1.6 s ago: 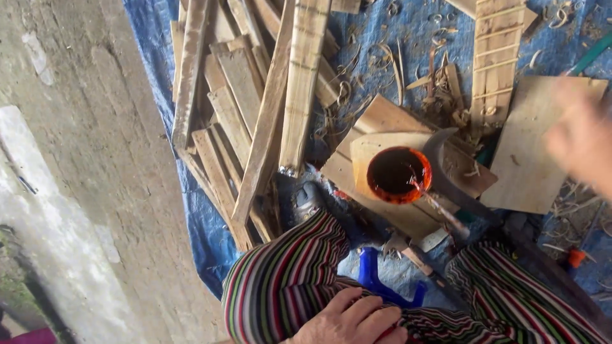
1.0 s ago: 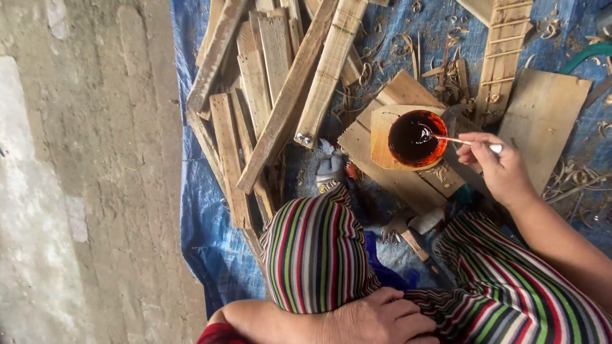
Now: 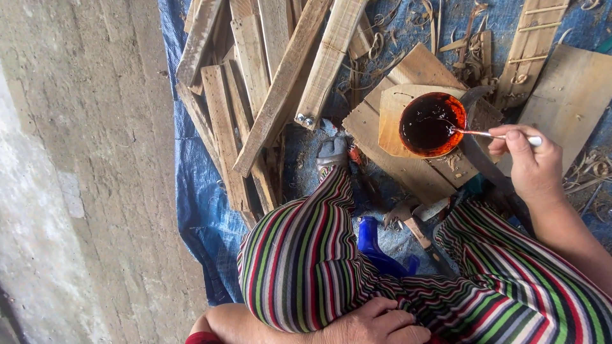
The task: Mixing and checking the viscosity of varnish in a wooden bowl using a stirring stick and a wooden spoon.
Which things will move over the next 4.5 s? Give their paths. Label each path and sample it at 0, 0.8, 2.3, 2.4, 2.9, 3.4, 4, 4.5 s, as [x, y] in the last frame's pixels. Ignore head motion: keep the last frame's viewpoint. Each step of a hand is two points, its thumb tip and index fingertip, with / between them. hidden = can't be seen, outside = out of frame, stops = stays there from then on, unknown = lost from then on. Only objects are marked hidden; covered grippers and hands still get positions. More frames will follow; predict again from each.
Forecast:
thin white-handled stirring stick: [490, 135] [487, 131] [500, 141] [503, 141] [470, 136] [480, 146] [491, 135] [505, 133]
right hand: [511, 131]/[495, 132] [491, 141]/[485, 133] [508, 137]/[496, 137] [506, 141]/[496, 139] [464, 157]/[461, 141] [474, 165]/[472, 149] [496, 138]/[490, 137] [520, 126]/[500, 129]

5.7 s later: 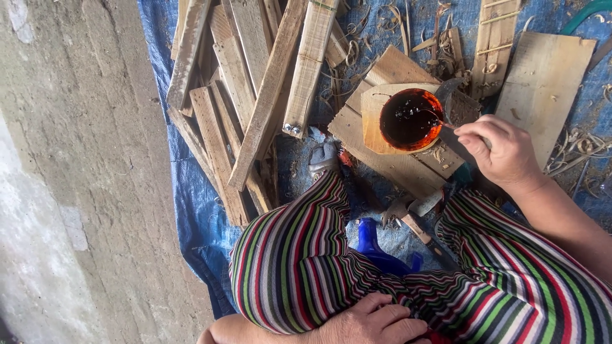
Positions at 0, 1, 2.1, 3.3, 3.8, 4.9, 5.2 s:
thin white-handled stirring stick: [455, 130] [428, 117] [435, 127] [461, 112] [469, 123] [471, 120] [468, 112]
left hand: [419, 340]/[435, 332] outside/[429, 331] outside/[431, 329] [414, 342]/[435, 335] [413, 341]/[434, 334] outside/[434, 340] outside
right hand: [460, 136]/[461, 131] [418, 129]/[428, 114] [443, 151]/[436, 137] [478, 119]/[467, 113] [489, 110]/[471, 117] [492, 110]/[474, 117] [485, 116]/[473, 114]

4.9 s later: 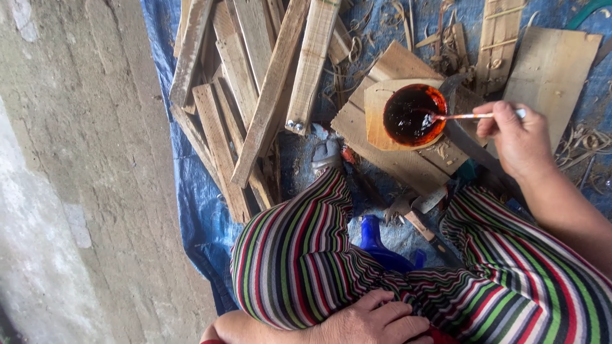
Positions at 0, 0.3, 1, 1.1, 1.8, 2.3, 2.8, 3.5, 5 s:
thin white-handled stirring stick: [474, 116] [471, 109] [472, 120] [467, 120] [475, 126] [462, 131] [472, 126] [463, 135] [467, 139]
left hand: [417, 341]/[437, 336] outside outside/[429, 341] outside/[431, 341] [412, 343]/[426, 334] outside/[428, 334] outside/[434, 340] outside outside/[431, 334]
right hand: [496, 105]/[478, 113] [489, 112]/[477, 110] [490, 123]/[478, 123] [479, 130]/[471, 125] [477, 133]/[467, 122] [468, 133]/[456, 126] [483, 132]/[470, 124] [476, 150]/[475, 122] [510, 249]/[500, 253]

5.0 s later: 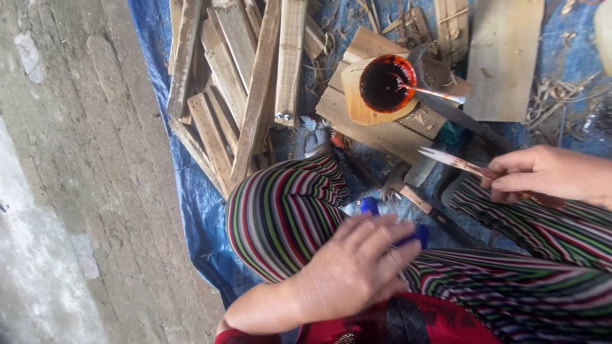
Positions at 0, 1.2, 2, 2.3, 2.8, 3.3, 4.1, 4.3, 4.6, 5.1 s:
thin white-handled stirring stick: [432, 93] [424, 90] [424, 83] [424, 97] [436, 82] [415, 84] [427, 96] [429, 94] [433, 85] [426, 78]
dark wooden spoon: [488, 175] [350, 102] [346, 109] [348, 108] [346, 108] [342, 108] [343, 106] [342, 106] [341, 105] [339, 102]
left hand: [407, 282]/[417, 243] [314, 113]/[316, 107] [307, 124]/[317, 115] [307, 125]/[316, 116] [304, 126]/[316, 115] [301, 124]/[314, 114] [300, 125]/[314, 113] [300, 126]/[312, 113] [297, 124]/[311, 112] [294, 123]/[308, 111]
right hand: [491, 183]/[484, 191] [432, 89]/[427, 78] [437, 85]/[430, 82] [435, 87]/[424, 91] [451, 75]/[442, 78] [431, 85]/[424, 88] [444, 80]/[428, 91] [454, 79]/[433, 89] [459, 76]/[440, 83] [448, 78]/[437, 79]

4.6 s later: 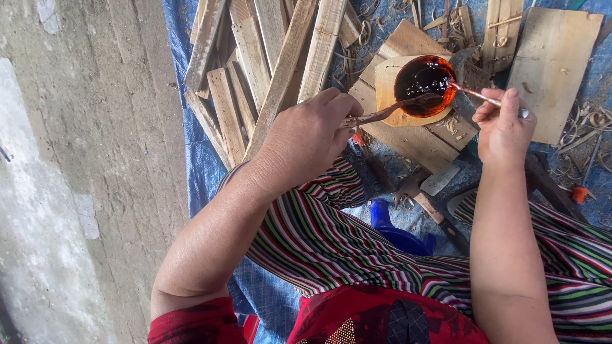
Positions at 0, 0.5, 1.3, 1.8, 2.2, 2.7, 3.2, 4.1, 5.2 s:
thin white-handled stirring stick: [485, 97] [480, 89] [466, 108] [469, 97] [465, 102] [461, 96] [465, 106] [463, 104] [471, 101]
right hand: [513, 90]/[487, 94] [501, 91]/[487, 91] [496, 92]/[470, 102] [491, 92]/[473, 98] [473, 97]/[466, 100] [473, 95]/[464, 97] [502, 91]/[470, 102] [472, 95]/[464, 102] [486, 91]/[474, 95]

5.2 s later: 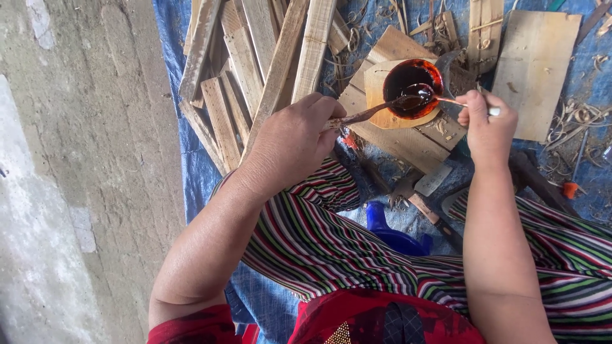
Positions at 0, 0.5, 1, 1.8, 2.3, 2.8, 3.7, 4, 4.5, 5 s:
thin white-handled stirring stick: [457, 102] [455, 97] [449, 108] [455, 91] [455, 106] [467, 95] [450, 107] [468, 95] [452, 102] [466, 98]
right hand: [470, 92]/[459, 96] [466, 97]/[458, 96] [471, 97]/[452, 104] [460, 99]/[457, 92] [470, 92]/[458, 98] [482, 89]/[468, 89] [472, 90]/[453, 99] [486, 84]/[469, 89] [469, 92]/[456, 96] [482, 85]/[468, 90]

